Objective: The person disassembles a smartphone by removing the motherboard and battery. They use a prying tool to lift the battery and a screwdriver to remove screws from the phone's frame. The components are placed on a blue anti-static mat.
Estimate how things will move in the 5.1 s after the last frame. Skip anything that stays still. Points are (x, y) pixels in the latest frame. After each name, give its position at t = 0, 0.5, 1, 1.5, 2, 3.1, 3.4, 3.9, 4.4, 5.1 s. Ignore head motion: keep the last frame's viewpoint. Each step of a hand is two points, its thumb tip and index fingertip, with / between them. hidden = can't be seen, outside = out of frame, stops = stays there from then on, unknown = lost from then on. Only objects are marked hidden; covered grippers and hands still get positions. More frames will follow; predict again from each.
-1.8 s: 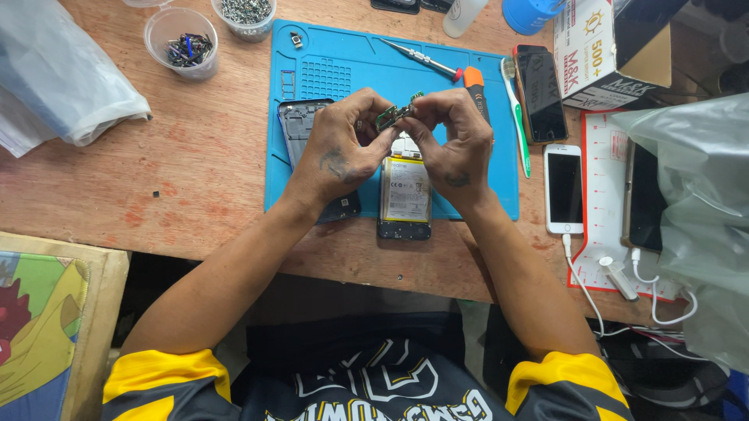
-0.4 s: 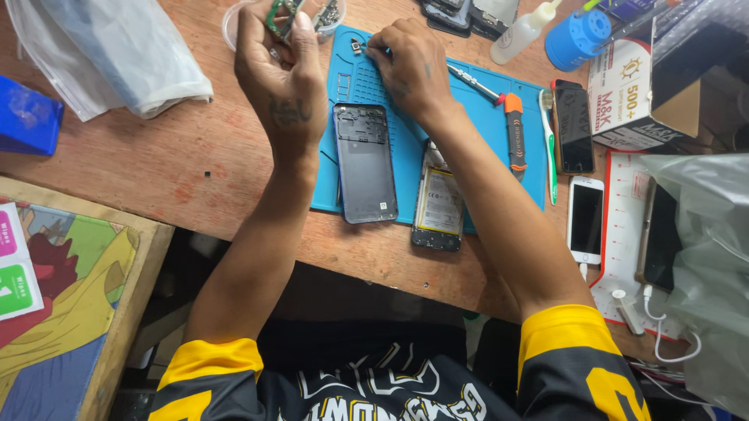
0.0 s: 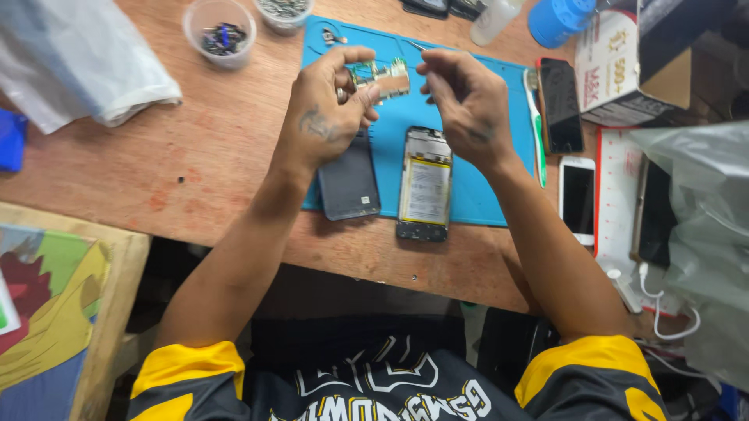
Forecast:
phone motherboard: (379, 80) (429, 125) (435, 124) (436, 144) (440, 133) (449, 118) (439, 112) (430, 115) (383, 102) (354, 81)
blue-edged phone back cover: (348, 173) (348, 173) (348, 173) (348, 173) (348, 173) (348, 173) (348, 173) (291, 145) (244, 143) (222, 136)
left hand: (377, 84)/(372, 55) (420, 116)/(432, 90) (423, 109)/(421, 124) (439, 131)/(445, 117) (444, 120)/(427, 124) (337, 28)/(341, 32) (330, 123)/(298, 98) (263, 126)/(256, 97) (211, 120)/(204, 98) (321, 142)/(304, 113)
right hand: (429, 80)/(425, 61) (468, 143)/(472, 119) (462, 139)/(458, 138) (459, 145)/(451, 150) (466, 138)/(458, 141) (471, 130)/(471, 122) (458, 132)/(464, 127) (448, 136)/(455, 129) (405, 117)/(410, 112) (441, 127)/(437, 116)

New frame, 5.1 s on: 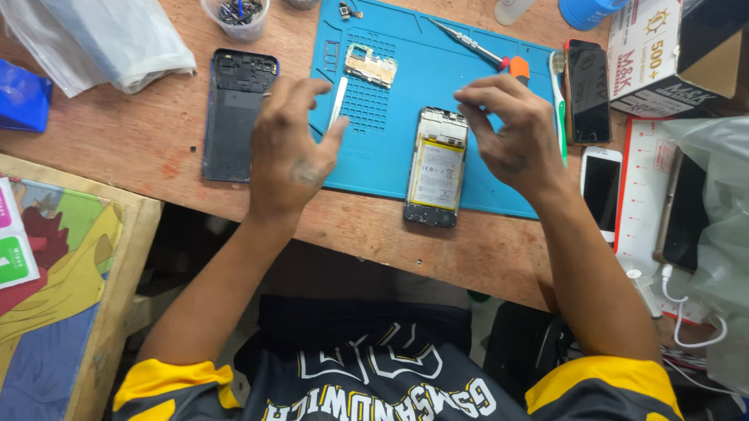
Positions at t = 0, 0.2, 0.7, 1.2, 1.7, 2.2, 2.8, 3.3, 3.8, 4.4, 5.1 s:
opened phone frame with battery: (437, 166) (437, 166) (441, 164) (441, 151) (438, 147) (435, 142) (436, 149) (428, 140) (414, 155) (416, 159) (421, 163)
orange and black pry tool: (520, 72) (520, 72) (520, 72) (520, 72) (520, 72) (520, 72) (520, 72) (529, 99) (606, 125) (537, 175) (543, 175)
left hand: (337, 121)/(321, 90) (349, 116)/(341, 85) (433, 159)/(424, 111) (434, 134)/(429, 99) (444, 165)/(419, 82) (446, 165)/(436, 113) (451, 172)/(441, 122) (438, 156)/(429, 119) (421, 166)/(425, 157) (420, 170)/(418, 146) (426, 176)/(432, 156)
right hand: (461, 109)/(457, 98) (487, 136)/(486, 121) (473, 163)/(491, 118) (478, 159)/(495, 117) (457, 177)/(486, 109) (465, 158)/(476, 129) (469, 154)/(474, 139) (516, 135)/(537, 103) (546, 130)/(562, 118) (482, 164)/(500, 154) (487, 161)/(505, 151)

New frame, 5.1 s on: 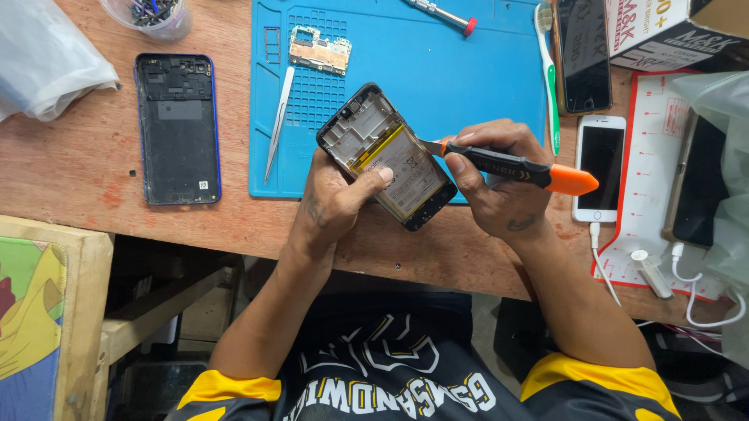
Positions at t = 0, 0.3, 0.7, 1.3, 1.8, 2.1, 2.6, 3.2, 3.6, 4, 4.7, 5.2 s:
opened phone frame with battery: (386, 156) (389, 158) (390, 158) (388, 159) (379, 167) (377, 162) (380, 170) (385, 173) (377, 180) (361, 165) (354, 160) (354, 159)
orange and black pry tool: (513, 167) (511, 165) (512, 164) (492, 173) (505, 136) (513, 141) (439, 175) (426, 184) (453, 120) (504, 161) (440, 186) (421, 199)
left hand: (384, 178)/(390, 152) (389, 178)/(394, 147) (389, 177)/(397, 150) (411, 172)/(409, 156) (409, 167)/(406, 129) (392, 154)/(393, 109) (383, 171)/(393, 118) (394, 175)/(409, 129) (372, 169)/(397, 129) (354, 150)/(371, 115) (353, 146)/(361, 112) (355, 142)/(366, 116)
right hand: (450, 155)/(469, 141) (451, 152)/(467, 140) (452, 151)/(468, 140) (442, 157)/(459, 149) (452, 144)/(466, 138) (467, 137)/(469, 128) (422, 166)/(419, 150) (417, 176)/(432, 162) (444, 148)/(440, 155) (450, 170)/(460, 146) (421, 176)/(420, 158) (407, 180)/(410, 172)

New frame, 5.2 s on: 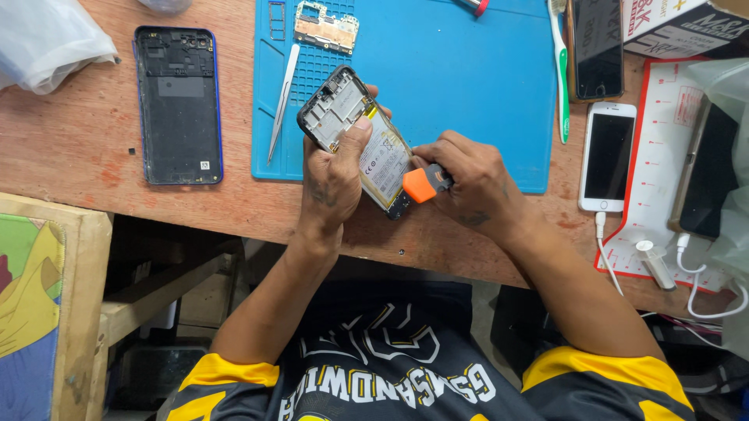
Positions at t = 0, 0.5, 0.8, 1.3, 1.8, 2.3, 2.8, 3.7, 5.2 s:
opened phone frame with battery: (360, 140) (362, 140) (361, 139) (362, 138) (362, 143) (365, 141) (371, 133) (365, 134) (385, 149)
orange and black pry tool: (429, 181) (466, 144) (423, 179) (414, 170) (474, 110) (429, 151) (457, 122) (533, 89) (488, 163)
left hand: (362, 123)/(373, 96) (356, 127)/(368, 92) (360, 125)/(365, 89) (368, 129)/(376, 92) (353, 126)/(370, 87) (359, 121)/(372, 82) (395, 129)/(413, 105) (372, 136)/(389, 84) (382, 131)/(411, 94)
right hand: (414, 164)/(417, 155) (442, 150)/(437, 139) (425, 174)/(416, 154) (418, 177)/(425, 151) (445, 131)/(445, 138) (422, 157)/(429, 150) (428, 137)/(436, 142) (513, 95)/(478, 109) (438, 151)/(452, 128)

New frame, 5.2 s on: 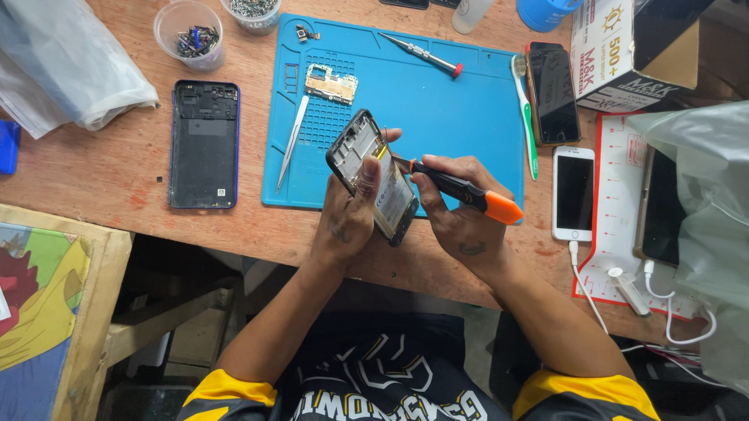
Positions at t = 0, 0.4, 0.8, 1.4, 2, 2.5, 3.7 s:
opened phone frame with battery: (373, 177) (375, 176) (374, 177) (370, 179) (379, 180) (379, 187) (341, 168)
orange and black pry tool: (459, 189) (458, 196) (458, 197) (484, 155) (454, 176) (417, 192) (478, 179)
left hand: (369, 159)/(395, 136) (375, 159)/(397, 142) (370, 162)/(398, 140) (344, 151)/(402, 147) (381, 165)/(411, 141) (354, 165)/(405, 156) (275, 140)/(359, 124)
right hand: (417, 180)/(428, 161) (413, 180)/(428, 165) (413, 184)/(428, 170) (463, 150)/(450, 150) (407, 174)/(415, 168) (404, 189)/(415, 176) (445, 185)/(444, 150)

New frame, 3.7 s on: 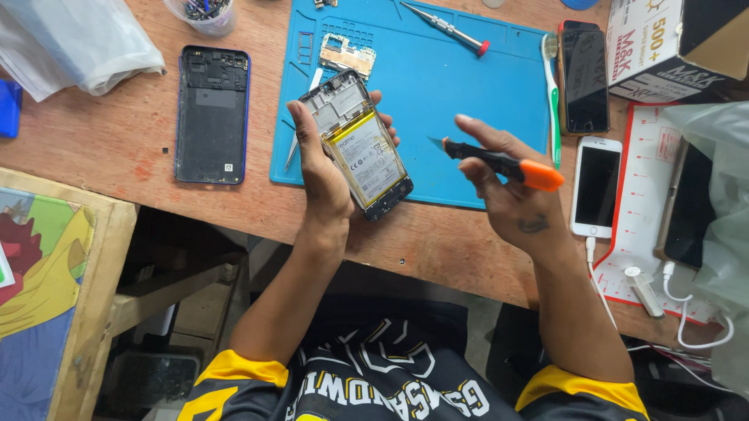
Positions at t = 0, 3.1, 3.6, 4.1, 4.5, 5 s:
opened phone frame with battery: (353, 145) (334, 127) (337, 130) stops
orange and black pry tool: (501, 163) (411, 125) stops
left hand: (285, 110)/(374, 98) (270, 92)/(359, 83) stops

